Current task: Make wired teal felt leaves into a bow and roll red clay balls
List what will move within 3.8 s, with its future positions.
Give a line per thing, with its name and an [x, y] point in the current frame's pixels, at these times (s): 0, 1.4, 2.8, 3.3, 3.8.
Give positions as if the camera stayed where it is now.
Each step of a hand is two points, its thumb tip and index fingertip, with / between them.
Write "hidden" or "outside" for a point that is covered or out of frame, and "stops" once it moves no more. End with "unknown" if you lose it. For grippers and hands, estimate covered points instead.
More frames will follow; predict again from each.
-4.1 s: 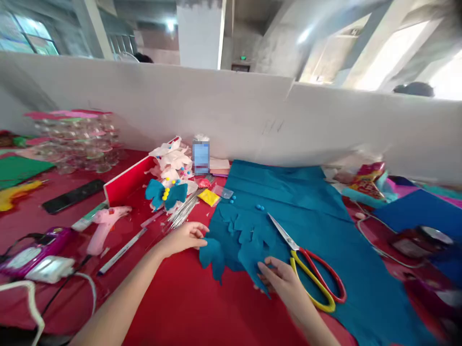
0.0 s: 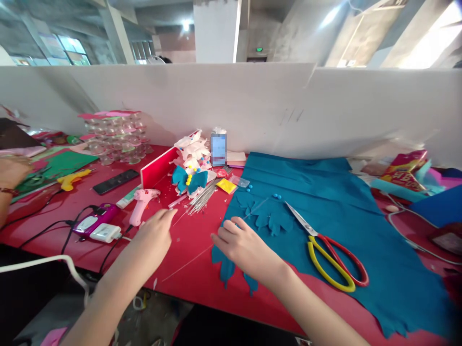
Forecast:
long thin wire: [213, 246] [228, 249] [239, 239] [242, 249] [240, 251]
left hand: [167, 229]/[176, 215] [169, 214]/[168, 216] [139, 295]/[139, 307] unknown
right hand: [219, 242]/[214, 240] [234, 248]/[228, 244] [255, 239]/[242, 236] [260, 248]/[244, 243] [258, 251]/[244, 247]

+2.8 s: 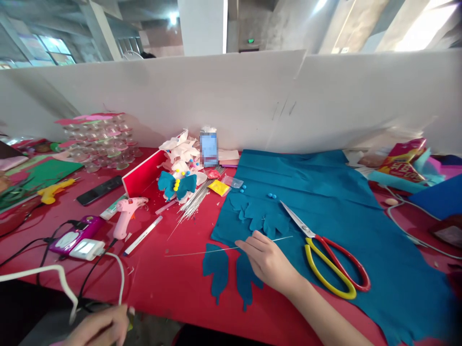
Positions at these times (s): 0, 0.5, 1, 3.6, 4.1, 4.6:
long thin wire: [230, 248] [233, 259] [231, 262] [230, 273] [234, 269] [241, 256]
right hand: [247, 248]/[233, 244] [252, 258]/[235, 253] [250, 261]/[236, 257] [248, 268]/[235, 265] [252, 266]/[239, 264] [254, 260]/[240, 252]

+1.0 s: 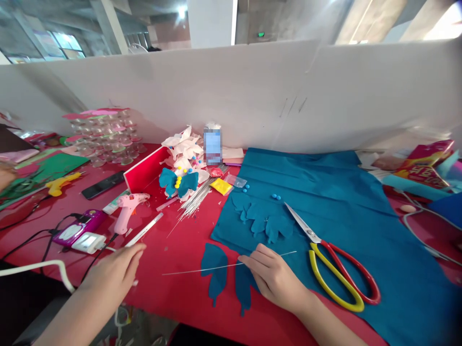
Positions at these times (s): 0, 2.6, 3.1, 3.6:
long thin wire: [230, 265] [229, 276] [233, 272] [241, 260]

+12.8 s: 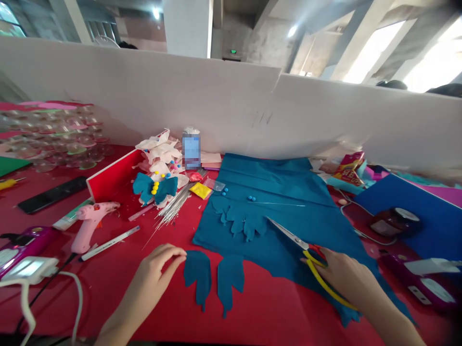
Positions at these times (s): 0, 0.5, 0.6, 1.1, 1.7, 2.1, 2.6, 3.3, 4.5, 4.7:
small blue ball: [250, 197] [250, 197] [251, 197] [228, 206] [221, 205] [217, 208] [224, 190] hidden hidden hidden
small blue ball: [254, 199] [254, 198] [254, 198] [233, 206] [231, 207] [247, 190] [256, 201] stops
left hand: [182, 258]/[184, 258] [192, 268]/[197, 266] [192, 269]/[197, 267] [228, 210]/[227, 199] [223, 207]/[224, 203] [219, 204]/[221, 209] [225, 192]/[224, 191] [203, 201]/[207, 202] [131, 251]/[115, 240] [106, 232]/[59, 223]
right hand: [308, 259]/[319, 262] [251, 197]/[250, 193] [250, 198]/[249, 196] [231, 208]/[223, 197] [232, 208]/[224, 200] [245, 191]/[244, 189] [269, 204]/[264, 202] [259, 219]/[254, 218] [248, 235]/[242, 234] [250, 235]/[242, 235]

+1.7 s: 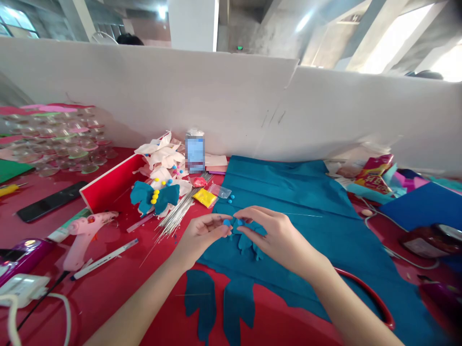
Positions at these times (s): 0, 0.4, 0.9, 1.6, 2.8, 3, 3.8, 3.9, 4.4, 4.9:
short wire piece: [196, 294] [196, 294] [196, 294] [196, 294] [196, 294] [196, 294] [189, 291] [189, 292] [198, 282] [199, 281]
small blue ball: [227, 222] [223, 225] [232, 203] hidden hidden hidden hidden hidden hidden hidden
small blue ball: [238, 224] [257, 200] [267, 212] stops
left hand: [229, 226]/[231, 218] [224, 221]/[227, 224] [231, 206]/[231, 203] [206, 217]/[211, 216] [124, 274]/[107, 260] [99, 249]/[45, 241] [98, 238]/[82, 235] [99, 239]/[84, 236] [100, 243]/[85, 241] [100, 244]/[84, 241]
right hand: [241, 228]/[231, 218] [254, 203]/[253, 200] [283, 220]/[277, 216] [271, 236]/[265, 233] [259, 255]/[250, 253] [261, 255]/[251, 253] [204, 288]/[203, 292] [204, 289]/[201, 292] [217, 284]/[211, 291] [217, 286]/[212, 289]

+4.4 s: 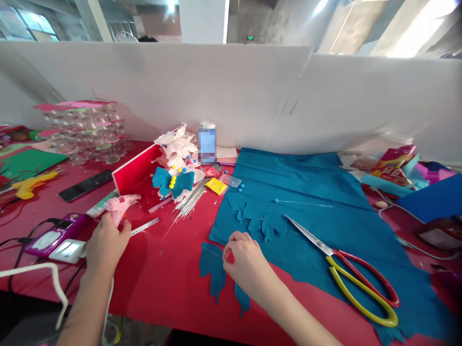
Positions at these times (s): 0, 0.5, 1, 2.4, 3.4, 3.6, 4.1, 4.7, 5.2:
pink hot glue gun: [119, 207] [119, 207] [119, 207] [119, 207] [119, 217] [156, 228] [178, 234] stops
left hand: [128, 219]/[116, 218] [128, 220]/[115, 218] [128, 216]/[115, 217] [127, 217]/[114, 217] [135, 221]/[118, 227] [156, 234]/[148, 232] [166, 238]/[168, 229] [166, 236]/[170, 227] [165, 235]/[171, 226]
right hand: [230, 257]/[224, 263] [229, 260]/[225, 262] [244, 263]/[237, 264] [240, 279]/[227, 261] [234, 280]/[225, 263] stops

